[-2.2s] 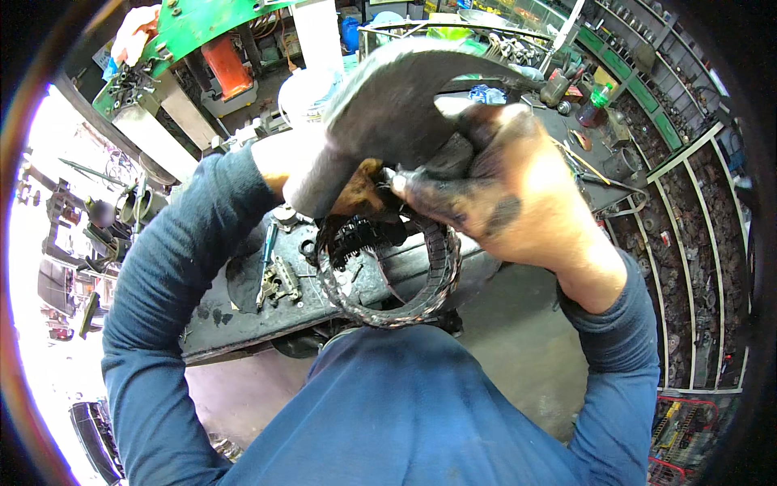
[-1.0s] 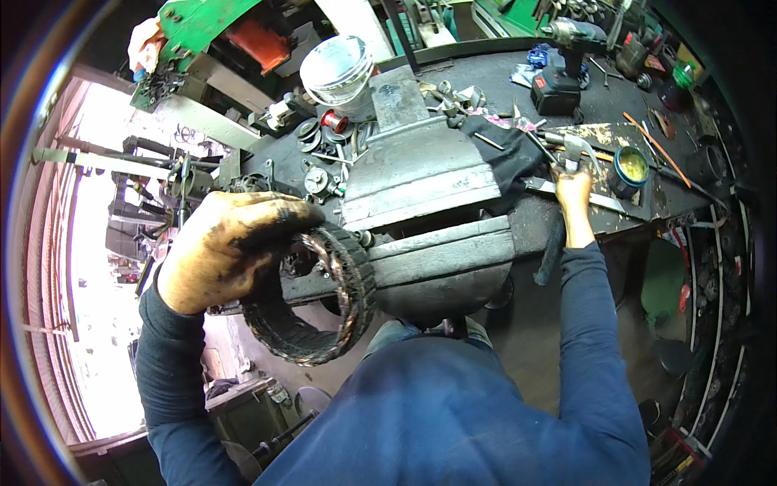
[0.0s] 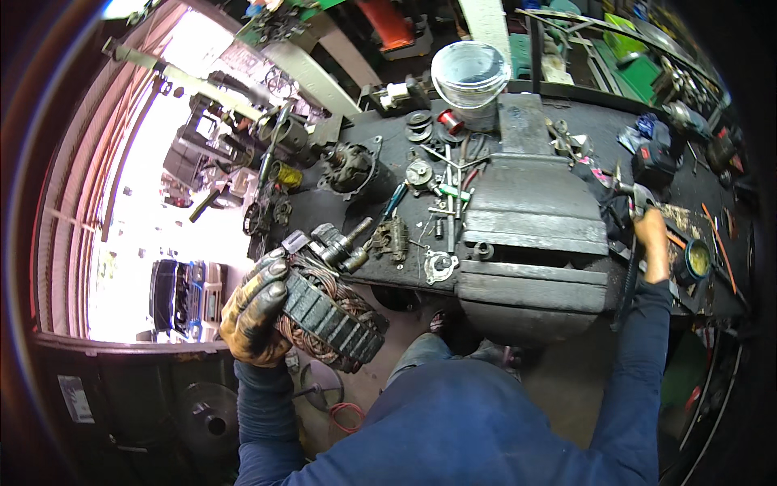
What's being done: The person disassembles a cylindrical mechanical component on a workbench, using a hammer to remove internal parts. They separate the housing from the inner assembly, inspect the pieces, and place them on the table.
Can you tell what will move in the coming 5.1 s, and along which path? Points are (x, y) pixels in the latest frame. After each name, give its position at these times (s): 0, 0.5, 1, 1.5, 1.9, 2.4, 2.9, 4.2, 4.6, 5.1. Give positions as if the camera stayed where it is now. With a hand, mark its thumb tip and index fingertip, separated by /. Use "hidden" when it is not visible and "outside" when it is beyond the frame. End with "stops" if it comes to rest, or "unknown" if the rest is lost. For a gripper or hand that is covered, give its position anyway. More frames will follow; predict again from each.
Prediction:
stator ring with copper windings and rectifier: (325, 310) (283, 322) (277, 290) (273, 263) (277, 255) (290, 242) (294, 242) (294, 236) stops
left hand: (303, 307)/(279, 285) (272, 324)/(267, 316) (256, 301)/(261, 287) (272, 268)/(276, 259) (272, 257)/(278, 250) (284, 258)/(290, 249) (287, 244)/(297, 240) (290, 254)/(295, 235) (296, 248)/(298, 234) (293, 243)/(296, 236)
right hand: (634, 213)/(642, 207) (333, 377)/(334, 314) (281, 331)/(285, 307) (299, 276)/(301, 263) (294, 250)/(300, 245) (300, 224)/(306, 231) (297, 233)/(311, 231) (291, 246)/(312, 233) (306, 235)/(321, 231) (312, 238)/(334, 229)

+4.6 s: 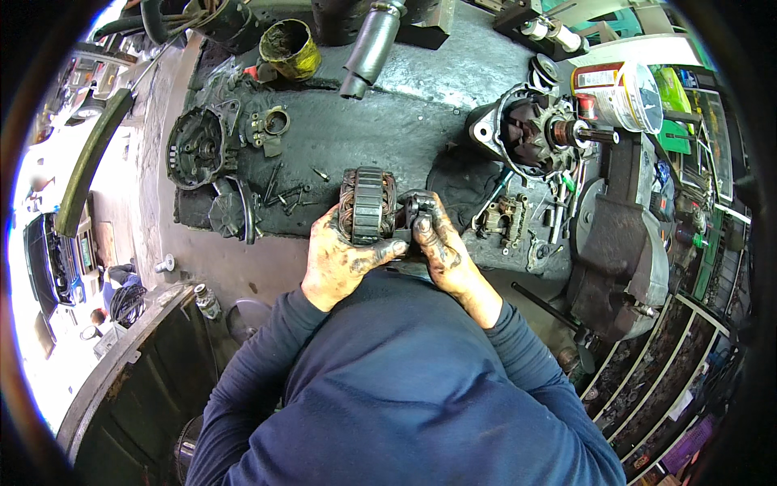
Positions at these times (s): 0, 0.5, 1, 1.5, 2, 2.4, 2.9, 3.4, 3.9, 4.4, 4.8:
stator ring with copper windings and rectifier: (379, 210) (369, 210) (368, 214) (368, 213) (367, 207) (362, 196) (359, 196) (360, 198) (369, 203) (369, 201) (366, 197)
left hand: (406, 251)/(395, 215) (394, 238)/(382, 215) (391, 236)/(382, 219) (389, 233)/(384, 218) (364, 196)/(369, 185) (353, 205)/(357, 169) (356, 197)/(362, 169) (360, 222)/(372, 189) (379, 215)/(383, 203) (382, 206)/(385, 196) (356, 230)/(372, 191)
right hand: (418, 221)/(409, 196) (402, 214)/(410, 186) (399, 212)/(411, 193) (398, 209)/(406, 195) (384, 178)/(389, 176) (372, 154)/(383, 154) (368, 148)/(383, 149) (370, 152)/(380, 154) (381, 180)/(379, 181) (379, 173)/(389, 182) (400, 158)/(387, 163)

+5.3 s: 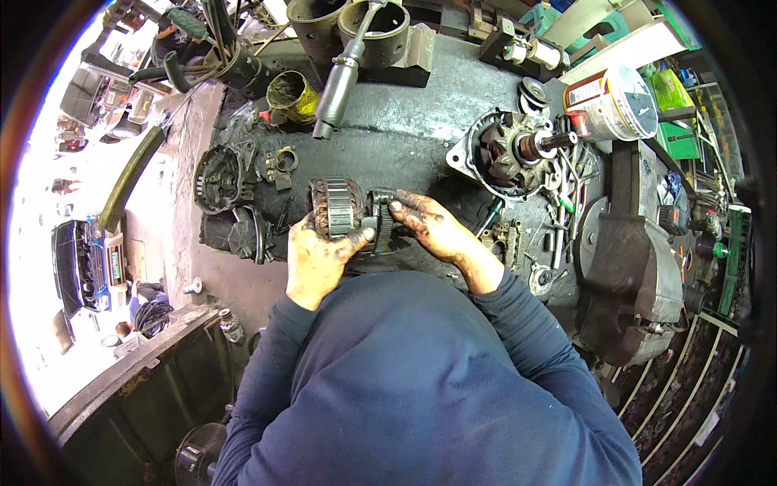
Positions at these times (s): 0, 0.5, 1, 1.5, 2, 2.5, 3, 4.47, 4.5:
stator ring with copper windings and rectifier: (350, 214) (319, 215) (337, 218) (342, 218) (339, 220) (338, 226) (346, 218) (369, 211) (368, 211)
left hand: (363, 237)/(363, 220) (362, 255)/(338, 223) (372, 253)/(357, 225) (375, 255)/(357, 225) (366, 260)/(353, 220) (367, 254)/(357, 228) (336, 208)/(341, 201) (292, 212)/(319, 194) (295, 214)/(318, 194)
right hand: (387, 207)/(379, 198) (379, 223)/(368, 204) (385, 227)/(381, 218) (388, 229)/(385, 221) (386, 225)/(380, 219) (386, 226)/(379, 219) (394, 204)/(387, 196) (399, 211)/(394, 205) (399, 211)/(394, 206)

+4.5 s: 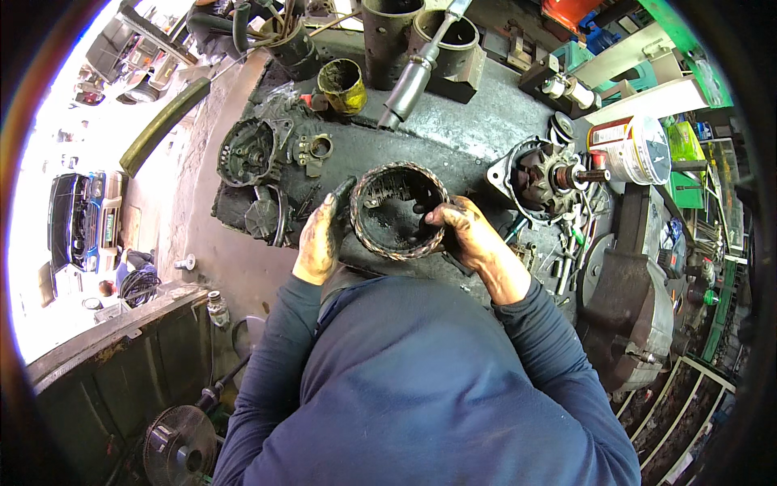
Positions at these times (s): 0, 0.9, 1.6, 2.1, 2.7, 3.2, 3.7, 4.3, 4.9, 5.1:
stator ring with copper windings and rectifier: (399, 211) (425, 227) (425, 221) (429, 216) (422, 222) (413, 217) (397, 209) (397, 215) (394, 216) (395, 222)
left hand: (325, 202)/(350, 187) (356, 219)/(354, 192) (353, 222)/(348, 184) (353, 221)/(355, 187) (347, 222)/(351, 191) (351, 222)/(355, 190) (342, 221)/(349, 199) (347, 225)/(354, 204) (344, 224)/(352, 203) (348, 224)/(350, 194)
right hand: (431, 217)/(425, 211) (466, 245)/(432, 205) (459, 234)/(434, 202) (462, 230)/(437, 197) (456, 239)/(430, 200) (450, 224)/(432, 206) (435, 211)/(427, 214) (436, 217)/(431, 217) (434, 222)/(428, 217) (432, 230)/(428, 208)

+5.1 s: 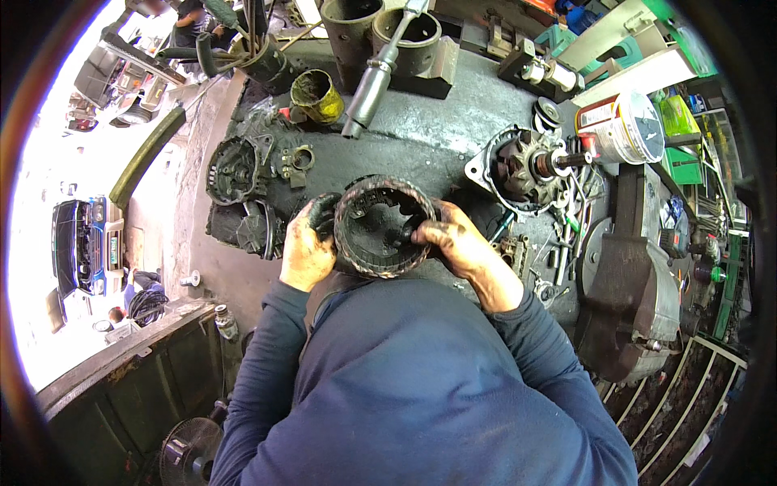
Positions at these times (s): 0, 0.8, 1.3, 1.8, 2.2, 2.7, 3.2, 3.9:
stator ring with copper windings and rectifier: (382, 226) (375, 210) (360, 215) stops
alternator housing with rotor and pulley: (522, 168) (522, 168) (522, 168) (522, 168) (522, 168) (525, 164) (503, 153) (488, 273)
left hand: (334, 232)/(335, 202) (333, 186)/(363, 178) (334, 227)/(332, 193) (265, 264)/(236, 240) (352, 246)/(345, 203) (522, 201)/(535, 136) (520, 177)/(517, 123) (471, 228)/(485, 227)
right hand: (416, 232)/(412, 209) (418, 245)/(419, 199) (450, 247)/(455, 229) (456, 264)/(463, 252) (471, 290)/(482, 280) (530, 249)/(533, 244) (499, 205)/(522, 179) (476, 313)/(513, 273)

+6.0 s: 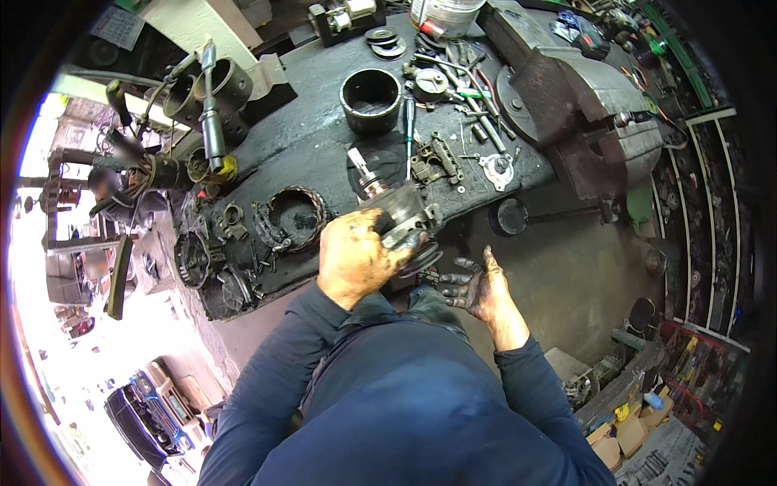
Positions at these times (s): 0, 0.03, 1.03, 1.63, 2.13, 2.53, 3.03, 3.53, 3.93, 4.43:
alternator housing with rotor and pulley: (398, 225) (397, 224) (410, 175) stops
black rag: hidden hidden hidden hidden (619, 88) (619, 88) (609, 35) (622, 83) (603, 70) (609, 73)
left hand: (414, 238)/(398, 226) (412, 240)/(398, 231) (355, 189)/(339, 176) (456, 222)/(453, 201) (419, 270)/(404, 266) (433, 307)/(433, 308) (639, 181)/(612, 166) (609, 86)/(611, 87) (602, 63)/(590, 60) (614, 69)/(607, 66)
right hand: (487, 242)/(447, 259) (489, 245)/(452, 261) (474, 259)/(475, 258) (615, 212)/(615, 213) (629, 121)/(629, 116) (582, 106)/(571, 73) (594, 45)/(597, 28) (630, 93)/(618, 94) (626, 80)/(601, 88) (586, 56)/(578, 59)

